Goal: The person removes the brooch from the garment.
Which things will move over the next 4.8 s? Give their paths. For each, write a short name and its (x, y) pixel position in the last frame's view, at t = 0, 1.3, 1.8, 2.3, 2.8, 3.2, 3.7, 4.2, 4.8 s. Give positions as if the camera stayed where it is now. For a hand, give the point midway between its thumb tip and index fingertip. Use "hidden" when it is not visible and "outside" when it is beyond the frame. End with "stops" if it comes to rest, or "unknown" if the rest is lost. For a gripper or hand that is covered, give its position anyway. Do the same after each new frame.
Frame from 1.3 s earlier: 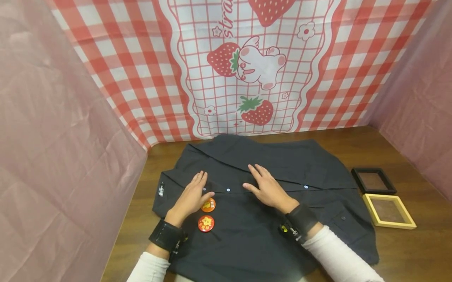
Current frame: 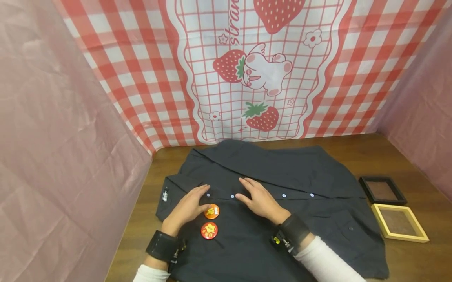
left hand: (215, 196) (213, 204) (213, 207) (213, 209) (213, 211) stops
right hand: (242, 186) (230, 193) (227, 198) (224, 203) (221, 207) (221, 212) (220, 217) (221, 217) (217, 215)

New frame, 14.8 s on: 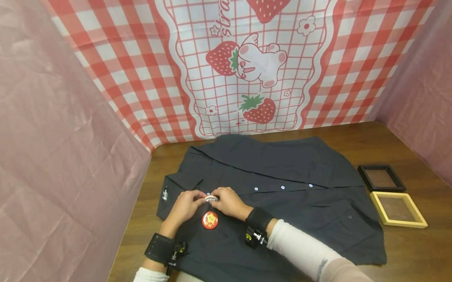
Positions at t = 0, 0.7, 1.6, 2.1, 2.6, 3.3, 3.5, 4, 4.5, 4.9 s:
left hand: (211, 198) (211, 198) (213, 197) (214, 195) (214, 193) stops
right hand: (215, 200) (215, 199) (218, 198) (219, 195) (219, 193) stops

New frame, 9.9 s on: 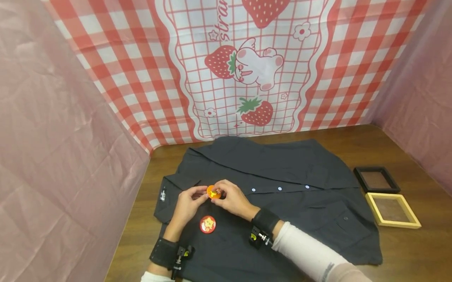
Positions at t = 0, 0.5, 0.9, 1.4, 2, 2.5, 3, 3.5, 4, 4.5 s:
orange round pin badge: (214, 192) (216, 195) (217, 195) (220, 196) (226, 195) (233, 193) (238, 192) (243, 193) (247, 196) (252, 195)
left hand: (213, 191) (215, 193) (215, 194) (217, 195) (214, 195) (214, 195) (216, 196) (217, 199) (218, 204) (218, 206)
right hand: (216, 196) (216, 197) (217, 198) (220, 198) (226, 198) (234, 196) (239, 194) (244, 194) (247, 197) (252, 196)

